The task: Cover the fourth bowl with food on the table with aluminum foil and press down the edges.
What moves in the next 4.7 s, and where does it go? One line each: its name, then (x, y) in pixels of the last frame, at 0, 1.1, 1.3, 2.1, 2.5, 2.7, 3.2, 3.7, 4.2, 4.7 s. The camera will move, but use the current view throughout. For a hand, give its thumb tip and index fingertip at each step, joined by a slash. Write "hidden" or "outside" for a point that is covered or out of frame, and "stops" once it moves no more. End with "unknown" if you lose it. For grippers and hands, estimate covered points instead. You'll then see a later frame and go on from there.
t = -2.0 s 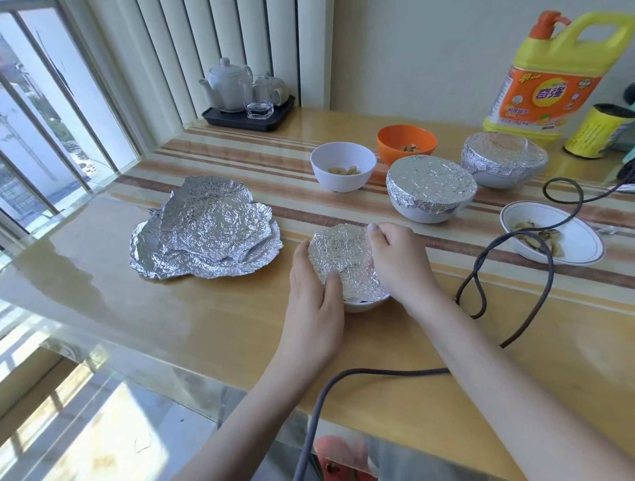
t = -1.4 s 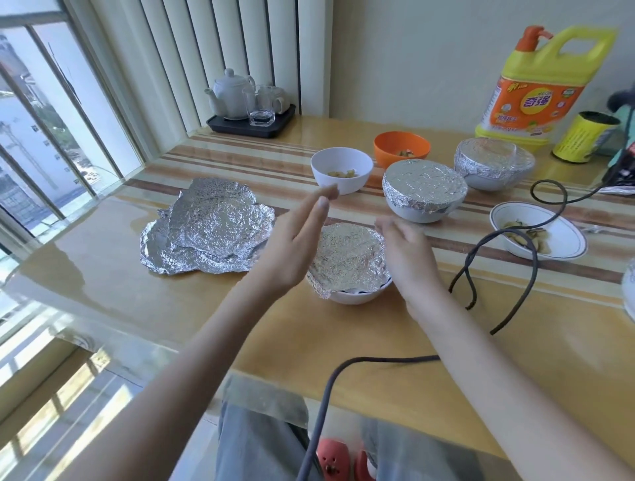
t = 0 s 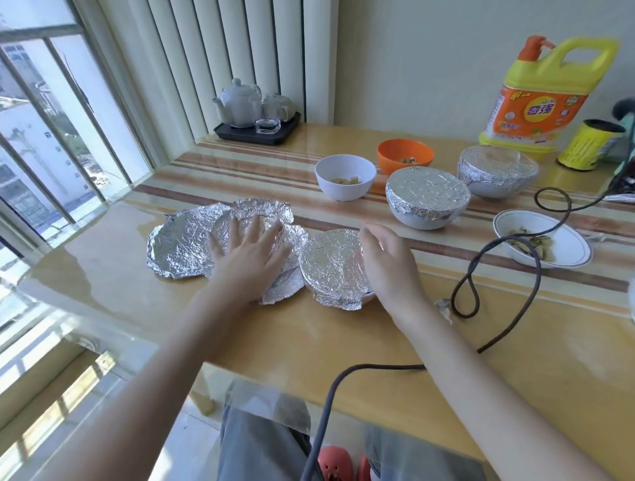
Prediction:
round aluminum foil cover: (337, 265) (347, 264) (347, 264) (347, 264) (344, 264) (344, 264) (349, 267) (357, 271) (362, 273) (363, 272)
white bowl under foil: (359, 296) (375, 290) (375, 290) (375, 290) (365, 295) (365, 297) (356, 300) (357, 306) (362, 308) (373, 305)
white bowl with yellow food: (345, 177) (332, 176) (288, 169) (240, 206) stops
stack of crinkled foil sheets: (236, 246) (190, 237) (190, 237) (182, 235) stops
left hand: (293, 242)/(281, 216) (237, 252)/(214, 222) (238, 253)/(218, 222) (274, 224)/(282, 205) (321, 215)/(341, 230) (315, 222)/(344, 233) (305, 224)/(331, 235) (340, 226)/(331, 259) (341, 248)/(326, 228) (391, 319)/(336, 221)
right hand: (364, 226)/(354, 223) (350, 179)/(345, 184) (307, 178)/(304, 180) (359, 193)/(344, 187) (368, 228)/(355, 251) (370, 229)/(382, 253) (375, 215)/(355, 238) (395, 260)/(387, 235) (397, 256)/(394, 257) (397, 254)/(393, 256)

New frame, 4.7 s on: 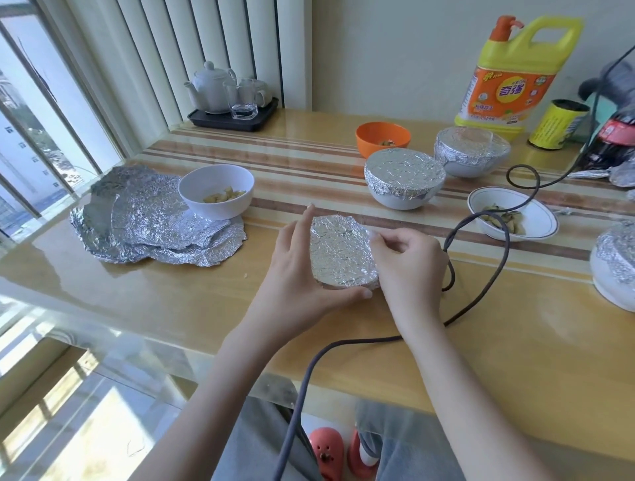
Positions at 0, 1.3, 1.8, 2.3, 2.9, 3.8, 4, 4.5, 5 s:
round aluminum foil cover: (343, 251) (335, 254) (333, 256) (330, 254) (343, 256) (349, 255) (349, 256) (352, 260) (354, 258)
white bowl under foil: (354, 284) (348, 287) (346, 289) (333, 292) (348, 295) (356, 293) (353, 297) (360, 292) (356, 296)
left hand: (371, 295)/(314, 202) (370, 296)/(294, 205) (372, 300)/(292, 211) (284, 205)/(292, 197) (297, 230)/(295, 220) (374, 302)/(297, 218) (339, 261)/(303, 200) (369, 313)/(330, 212) (374, 317)/(307, 201)
right hand: (376, 232)/(372, 235) (348, 222)/(341, 219) (350, 217)/(344, 222) (362, 217)/(355, 207) (369, 218)/(353, 216) (396, 230)/(385, 267) (394, 212)/(384, 204) (349, 217)/(352, 224) (365, 203)/(354, 228)

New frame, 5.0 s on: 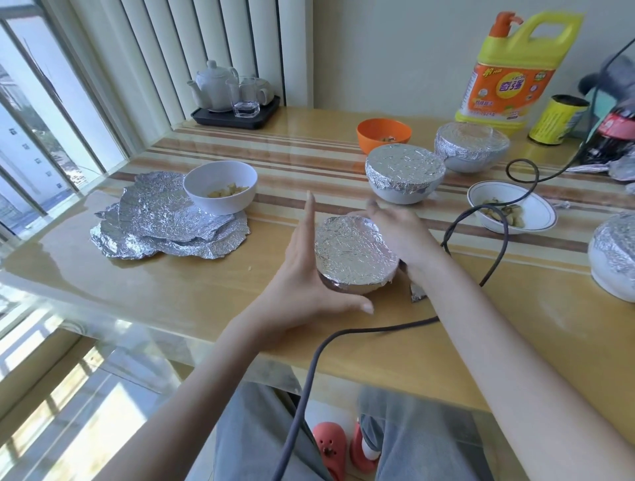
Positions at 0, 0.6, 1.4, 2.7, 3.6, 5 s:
white bowl under foil: (357, 287) (358, 282) (361, 289) (365, 287) (365, 290) (371, 286)
left hand: (375, 305)/(309, 194) (376, 295)/(325, 203) (350, 230)/(339, 214) (383, 307)/(346, 202) (378, 269)/(345, 201) (370, 294)/(346, 218)
right hand: (366, 197)/(355, 221) (373, 209)/(354, 210) (377, 220)/(365, 217) (366, 214)/(350, 212) (349, 208)/(351, 216) (358, 211)/(346, 213)

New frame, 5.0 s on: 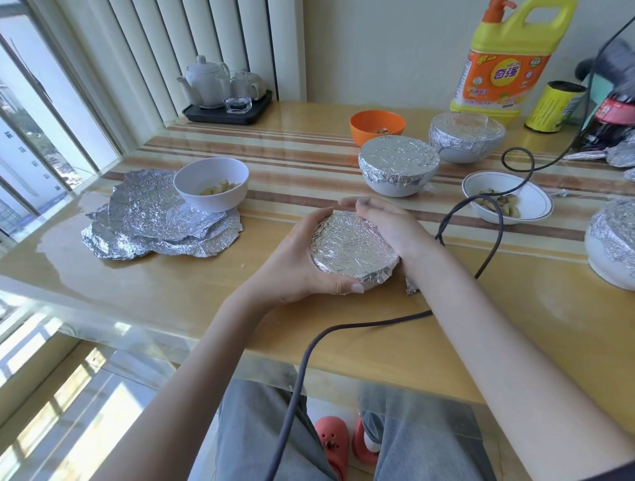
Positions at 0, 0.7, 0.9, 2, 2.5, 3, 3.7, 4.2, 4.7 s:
left hand: (363, 289)/(338, 212) (362, 289)/(337, 214) (361, 289)/(338, 214) (316, 195)/(343, 204) (349, 292)/(337, 212) (353, 299)/(339, 212) (369, 306)/(329, 210) (373, 303)/(342, 184) (370, 296)/(332, 198)
right hand: (351, 205)/(338, 207) (347, 206)/(342, 208) (347, 206)/(343, 211) (384, 194)/(367, 223) (388, 220)/(376, 208) (391, 233)/(399, 201) (367, 266)/(393, 207) (379, 210)/(378, 188) (373, 213)/(363, 221)

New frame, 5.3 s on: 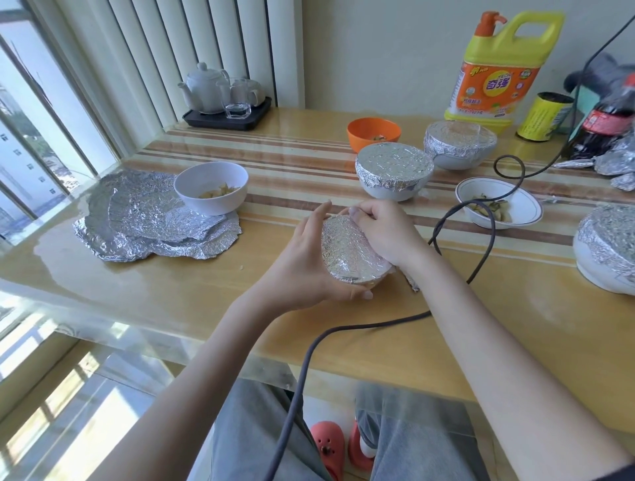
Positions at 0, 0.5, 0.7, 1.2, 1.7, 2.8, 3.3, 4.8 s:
white bowl under foil: (362, 283) (361, 283) (358, 286) (357, 284) (358, 285) (335, 279) (336, 280) (324, 279)
left hand: (364, 297)/(327, 202) (375, 308)/(319, 186) (363, 302)/(313, 199) (357, 304)/(322, 213) (349, 301)/(331, 206) (356, 298)/(392, 233) (357, 296)/(398, 244) (360, 301)/(394, 241)
right hand: (350, 206)/(348, 225) (366, 200)/(349, 209) (380, 200)/(358, 214) (385, 194)/(363, 209) (399, 239)/(381, 227) (373, 277)/(382, 257) (378, 258)/(373, 265) (375, 266)/(366, 251)

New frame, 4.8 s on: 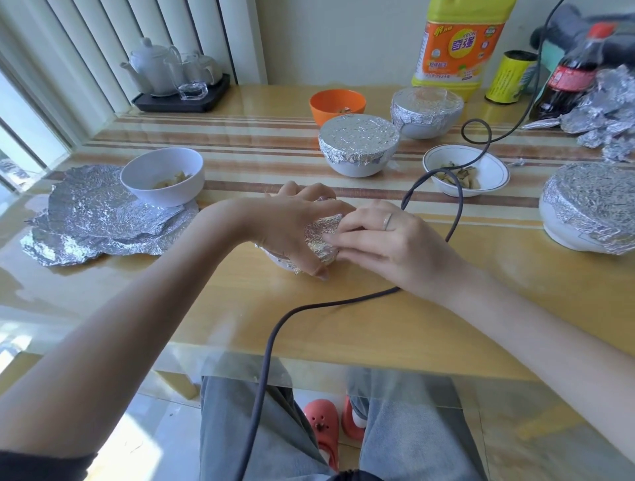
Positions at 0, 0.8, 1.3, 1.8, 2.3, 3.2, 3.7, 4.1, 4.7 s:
round aluminum foil cover: (319, 238) (320, 233) (321, 235) (319, 234) (319, 233) (314, 233) (309, 232) stops
white bowl under foil: (289, 264) (287, 263) (286, 264) (288, 265) (286, 264) (284, 263) (307, 264) stops
left hand: (327, 283)/(359, 218) (324, 274)/(358, 210) (324, 286)/(356, 198) (320, 270)/(355, 199) (313, 275)/(353, 201) (314, 279)/(354, 204) (293, 287)/(350, 194) stops
right hand: (340, 246)/(330, 231) (334, 247)/(328, 246) (337, 245)/(335, 241) (337, 235)/(330, 241) (333, 243)/(330, 244) (322, 257)/(322, 248) (318, 250)/(322, 253) (309, 254)/(307, 251) (301, 257)/(307, 240)

